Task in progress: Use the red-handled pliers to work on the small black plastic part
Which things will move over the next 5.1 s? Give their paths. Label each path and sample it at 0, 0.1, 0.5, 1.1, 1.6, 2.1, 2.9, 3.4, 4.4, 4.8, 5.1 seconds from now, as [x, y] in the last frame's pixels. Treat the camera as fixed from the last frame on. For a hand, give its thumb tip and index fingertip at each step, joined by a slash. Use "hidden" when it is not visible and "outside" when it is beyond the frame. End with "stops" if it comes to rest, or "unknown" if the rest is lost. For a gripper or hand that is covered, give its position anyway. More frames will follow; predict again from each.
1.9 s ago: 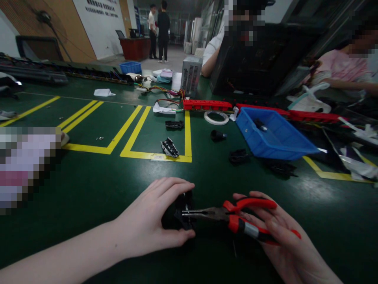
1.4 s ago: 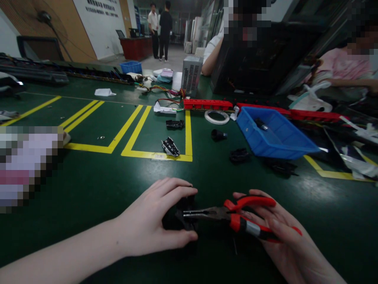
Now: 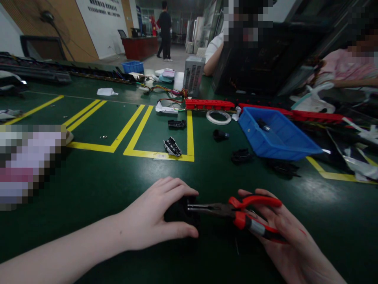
red-handled needle-nose pliers: [239, 212] [239, 213] [240, 212] [239, 213] [240, 213] [239, 214] [238, 215] [238, 216] [238, 221] [237, 220] [238, 212]
small black plastic part: [181, 211] [180, 211] [182, 213] [181, 212] [182, 213] [181, 212] [182, 215] [182, 216] [183, 222] stops
left hand: [198, 231]/[200, 198] [199, 232]/[200, 198] [199, 232]/[201, 196] [197, 231]/[201, 190] [195, 231]/[202, 191] [197, 232]/[201, 195] [198, 239]/[202, 195] [194, 233]/[203, 195] [198, 245]/[205, 204] [197, 244]/[204, 203] [197, 239]/[204, 200]
right hand: [270, 202]/[256, 190] [269, 201]/[256, 189] [273, 204]/[251, 189] [270, 201]/[253, 190] [272, 201]/[253, 189] [268, 204]/[256, 190] [266, 204]/[254, 192] [268, 203]/[253, 191] [262, 206]/[252, 190] [264, 202]/[250, 188] [281, 215]/[251, 179]

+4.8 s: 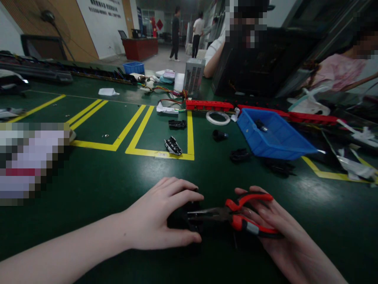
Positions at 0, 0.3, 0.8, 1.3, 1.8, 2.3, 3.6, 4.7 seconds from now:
red-handled needle-nose pliers: [236, 215] [236, 207] [233, 218] [240, 218] [244, 231] [240, 232] [238, 239] [232, 226]
small black plastic part: [184, 217] [184, 214] [182, 211] [184, 209] [185, 220] [185, 225] [185, 231] [183, 226]
left hand: [198, 237]/[205, 199] [198, 232]/[204, 196] [195, 227]/[201, 193] [194, 224]/[202, 190] [195, 237]/[206, 199] [196, 241]/[207, 204] [204, 266]/[207, 215] [199, 257]/[206, 210]
right hand: [261, 197]/[247, 185] [276, 208]/[249, 177] [239, 243]/[235, 191] [246, 227]/[233, 201] [239, 230]/[235, 209] [233, 234]/[233, 211] [232, 244]/[228, 217] [230, 233]/[226, 210]

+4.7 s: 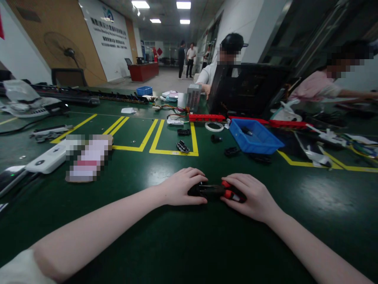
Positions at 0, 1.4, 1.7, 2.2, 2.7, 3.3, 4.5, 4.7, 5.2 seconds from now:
red-handled needle-nose pliers: [227, 190] [234, 196] [232, 203] [229, 202] [234, 197] [229, 187] [227, 193] stops
small black plastic part: [197, 191] [202, 197] [204, 203] [204, 202] [198, 191] [204, 193] [204, 196] stops
left hand: [208, 204]/[210, 182] [206, 205]/[213, 197] [208, 214]/[216, 205] [209, 209]/[216, 202] [201, 194]/[210, 190] [202, 196]/[213, 191] [205, 198]/[212, 192] [206, 200]/[213, 192] [205, 200]/[212, 195]
right hand: [226, 195]/[223, 181] [226, 199]/[231, 192] [232, 197]/[235, 193] [228, 195]/[231, 194] [230, 206]/[233, 187] [232, 191]/[227, 183] [224, 198]/[225, 192] [223, 199]/[224, 193] [223, 201]/[225, 196]

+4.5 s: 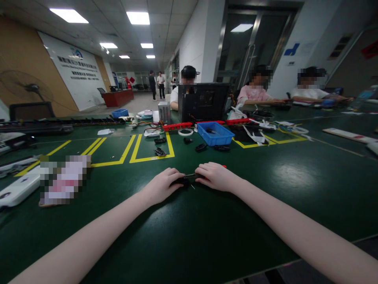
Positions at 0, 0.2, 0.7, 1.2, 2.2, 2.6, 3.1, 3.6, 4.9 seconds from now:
small black plastic part: [181, 182] [181, 183] [181, 183] [181, 183] [173, 175] stops
left hand: [181, 183]/[187, 178] [182, 185]/[187, 177] [182, 185]/[187, 180] [182, 185]/[187, 180] [176, 176]/[179, 171] [177, 175]/[178, 171] [176, 175]/[180, 167] stops
right hand: [197, 180]/[197, 176] [196, 181]/[197, 177] [195, 182]/[197, 179] [195, 182]/[197, 179] [204, 176]/[203, 166] stops

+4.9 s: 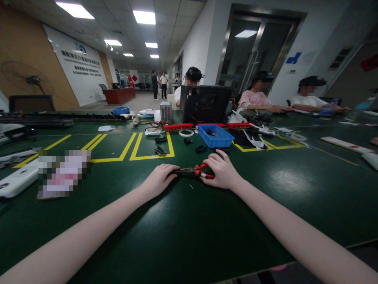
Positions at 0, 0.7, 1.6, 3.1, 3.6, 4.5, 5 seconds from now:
left hand: [176, 173]/[181, 169] [177, 176]/[181, 170] [178, 178]/[177, 172] [178, 180]/[180, 170] [179, 180]/[182, 174] [179, 179]/[179, 173] [176, 177]/[176, 177]

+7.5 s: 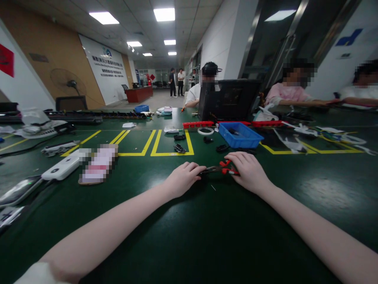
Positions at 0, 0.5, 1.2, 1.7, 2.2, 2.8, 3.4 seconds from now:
left hand: [199, 177]/[206, 168] [201, 179]/[209, 171] [203, 185]/[211, 170] [201, 180]/[209, 173] [199, 179]/[208, 175] [201, 184]/[205, 178] [202, 186]/[201, 179]
right hand: [233, 169]/[226, 159] [231, 173]/[228, 166] [230, 175]/[227, 170] stops

